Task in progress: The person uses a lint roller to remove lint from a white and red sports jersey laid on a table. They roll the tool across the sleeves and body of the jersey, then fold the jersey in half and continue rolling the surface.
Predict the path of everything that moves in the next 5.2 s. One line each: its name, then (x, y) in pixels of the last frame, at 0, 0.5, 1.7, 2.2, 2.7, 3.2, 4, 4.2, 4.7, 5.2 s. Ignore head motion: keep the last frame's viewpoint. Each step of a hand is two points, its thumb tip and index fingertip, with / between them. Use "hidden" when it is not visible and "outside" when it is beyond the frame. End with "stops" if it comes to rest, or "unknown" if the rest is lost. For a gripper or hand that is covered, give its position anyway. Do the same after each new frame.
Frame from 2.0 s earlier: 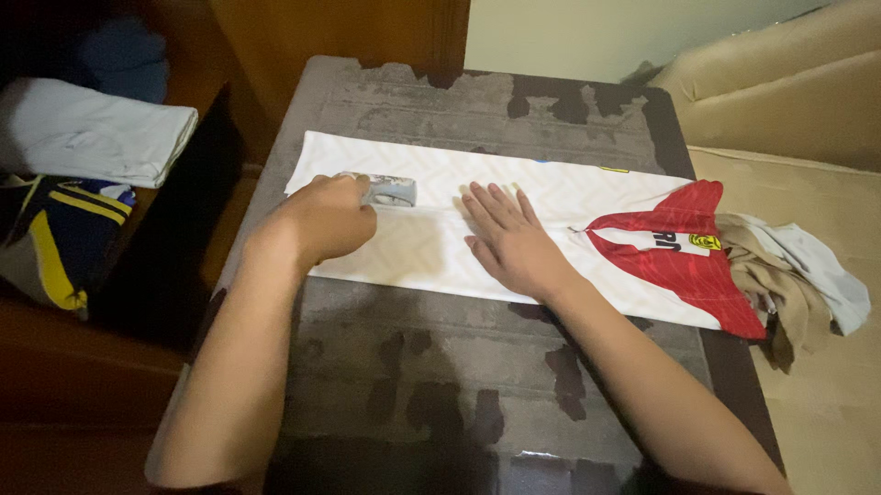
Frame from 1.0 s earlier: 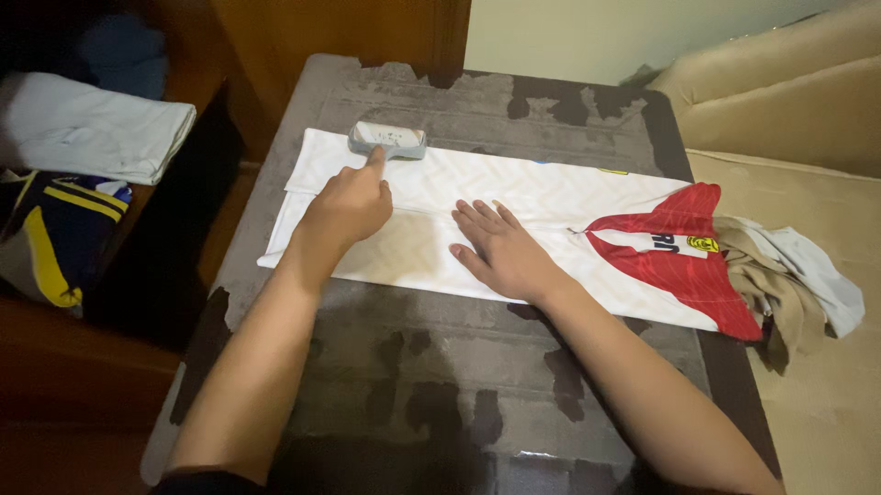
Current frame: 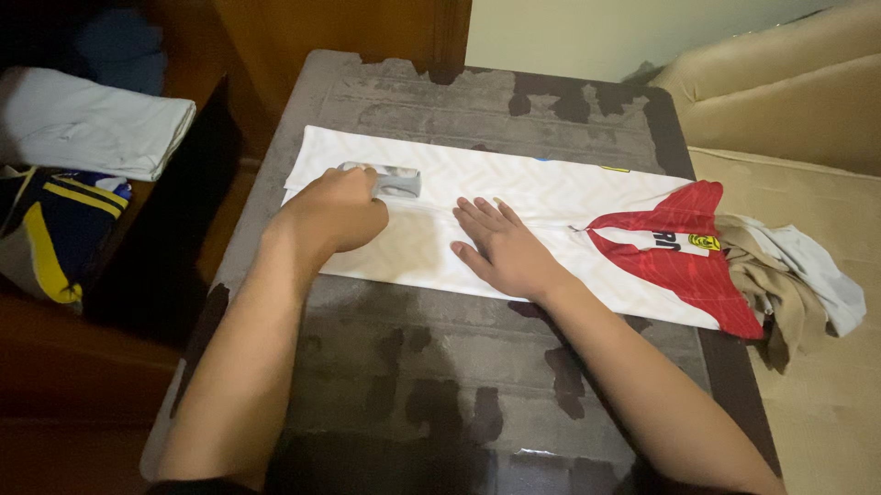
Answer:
grey lint roller: (381, 183) (380, 185) (356, 174) (358, 144) (359, 138) (352, 165) (354, 187) (325, 171) (321, 161) (327, 141)
left hand: (359, 210)/(365, 196) (361, 212)/(365, 204) (332, 195)/(345, 168) (353, 176)/(351, 145) (359, 178)/(353, 141) (339, 199)/(350, 178) (323, 211)/(335, 201) (303, 191)/(312, 164) (301, 187)/(315, 154) (317, 173)/(318, 141)
right hand: (458, 248)/(459, 210) (458, 249)/(458, 211) (416, 245)/(419, 205) stops

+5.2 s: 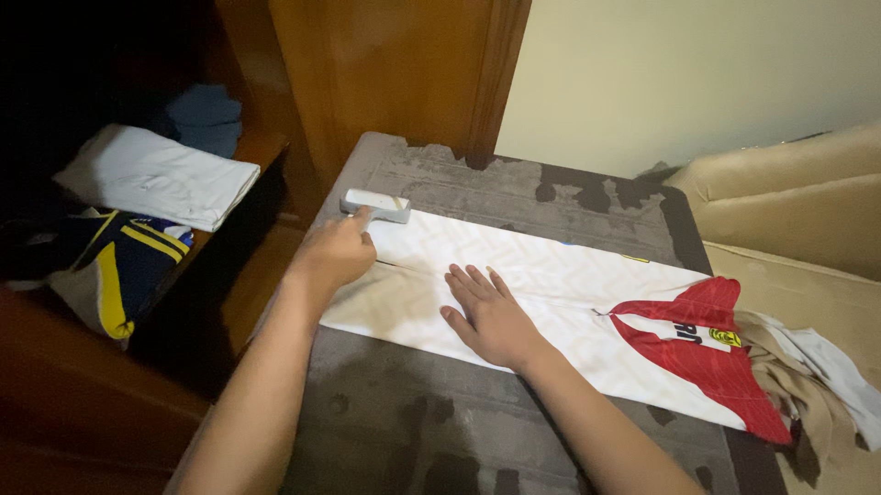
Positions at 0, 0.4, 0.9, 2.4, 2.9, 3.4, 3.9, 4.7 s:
grey lint roller: (373, 209) (374, 202) (367, 221) (524, 248) (571, 266) (542, 261) stops
white and red sports jersey: (540, 307) (540, 307) (540, 307) (540, 307) (540, 307) (540, 307) (540, 307) (522, 289)
left hand: (362, 238)/(365, 208) (365, 233)/(367, 203) (353, 246)/(363, 223) (509, 287)/(501, 247) (585, 319)/(564, 272) (367, 267)/(361, 239) (348, 276)/(316, 273) (317, 255)/(293, 240)
right hand: (447, 310)/(452, 275) (447, 311)/(452, 275) (447, 312)/(450, 276) (570, 264)/(565, 242) (614, 255)/(606, 239) (470, 247)/(468, 221) (378, 205)/(365, 180) (364, 178)/(359, 167)

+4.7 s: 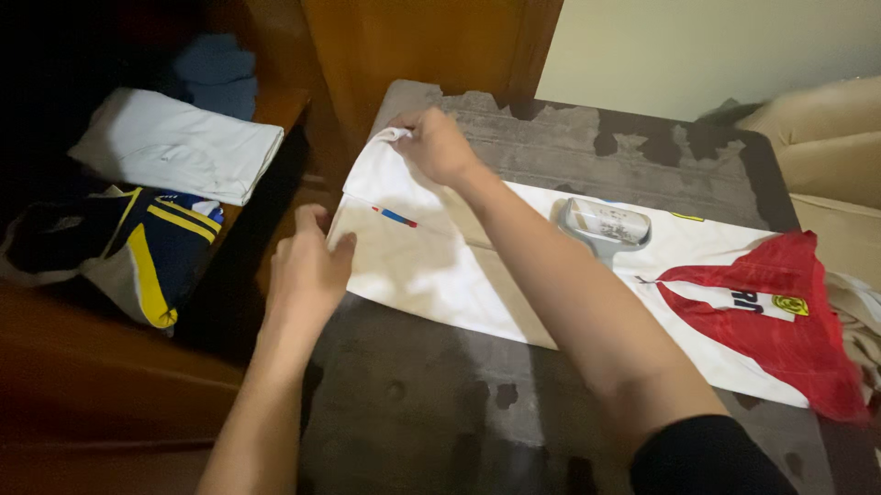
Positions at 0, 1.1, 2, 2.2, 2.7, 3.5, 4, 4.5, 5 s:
grey lint roller: (604, 234) (604, 234) (604, 234) (604, 234) (624, 245) (588, 220) (485, 225) (488, 199) (494, 181)
white and red sports jersey: (578, 268) (622, 284) stops
left hand: (349, 235)/(321, 218) (517, 298)/(503, 250) (518, 245)/(518, 210) (524, 233)/(522, 195) (530, 225)/(543, 185) (541, 246)/(529, 219) (450, 230)/(446, 216) (461, 214)/(456, 188) (467, 206)/(461, 177)
right hand: (393, 144)/(387, 132) (554, 198)/(548, 187) (571, 194)/(571, 176) (585, 218)/(593, 203) (579, 267)/(594, 230) (587, 255)/(585, 239) (525, 287)/(529, 245) stops

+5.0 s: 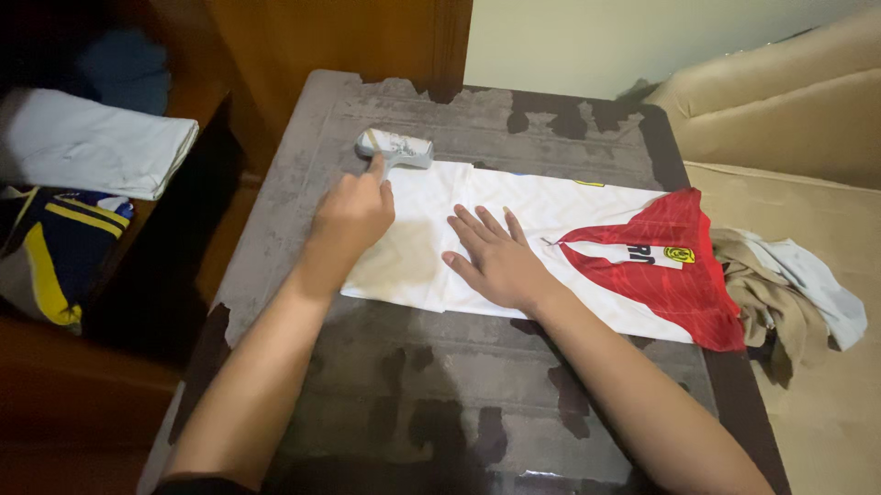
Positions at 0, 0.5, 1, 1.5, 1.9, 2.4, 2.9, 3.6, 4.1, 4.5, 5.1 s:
grey lint roller: (391, 153) (387, 174) (385, 185) (407, 183) (421, 163) (421, 160) (416, 186) (416, 195) (448, 195) (454, 180) (456, 172)
left hand: (387, 184)/(379, 157) (374, 198)/(371, 179) (367, 205)/(370, 195) (389, 198)/(386, 178) (411, 197)/(403, 170) (413, 198)/(403, 170) (403, 207)/(399, 186) (396, 214)/(394, 200) (434, 221)/(424, 193) (440, 210)/(431, 183) (444, 208)/(435, 176)

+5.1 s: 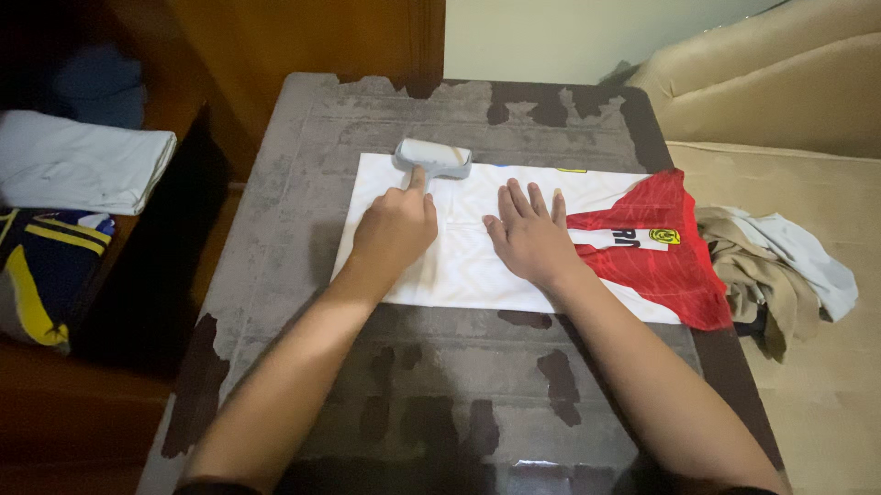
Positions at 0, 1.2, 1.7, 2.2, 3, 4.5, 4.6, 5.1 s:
grey lint roller: (429, 162) (365, 188) (350, 227) (351, 228) (360, 197) (354, 230) (354, 234) (381, 226)
left hand: (428, 201)/(418, 170) (354, 209)/(351, 193) (331, 252)/(324, 250) (335, 252)/(333, 251) (356, 229)/(344, 207) (338, 261)/(337, 253) (340, 265)/(334, 256) (377, 263)/(363, 234)
right hand: (490, 222)/(508, 189) (437, 261)/(431, 220) (427, 270)/(442, 211) (427, 272)/(443, 211) (427, 271)/(443, 211) (428, 274)/(449, 208) (429, 274)/(454, 208) (428, 277)/(445, 209)

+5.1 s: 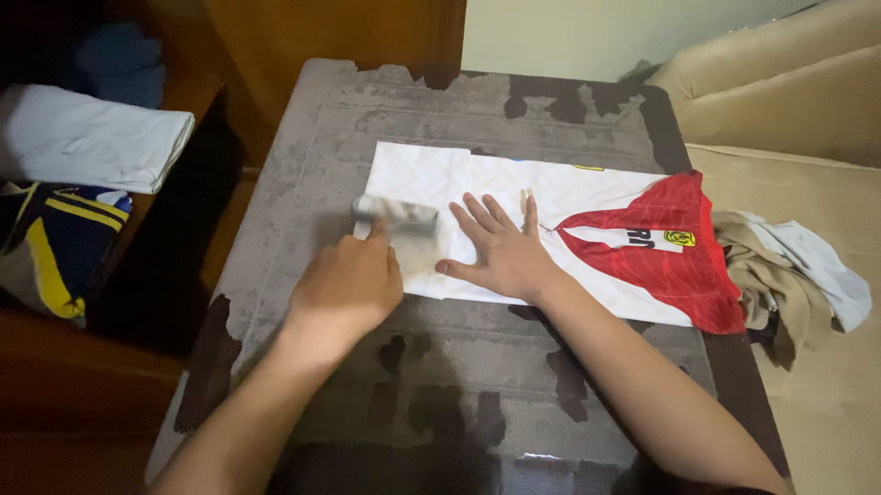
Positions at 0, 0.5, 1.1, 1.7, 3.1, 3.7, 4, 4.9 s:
grey lint roller: (394, 219) (399, 194) (401, 198) (394, 215) (427, 237) (427, 232) (429, 231) (438, 202)
left hand: (388, 256)/(375, 226) (398, 236)/(386, 201) (401, 237)/(387, 201) (391, 253)/(378, 218) (420, 279)/(405, 241) (418, 273)/(406, 238) (422, 273)/(406, 239) (433, 247)/(422, 209)
right hand: (439, 272)/(457, 204) (438, 273)/(462, 203) (438, 273)/(464, 204) (439, 274)/(464, 204) (502, 228)/(489, 194) (484, 246)/(500, 193) (442, 280)/(499, 196) (442, 286)/(497, 205)

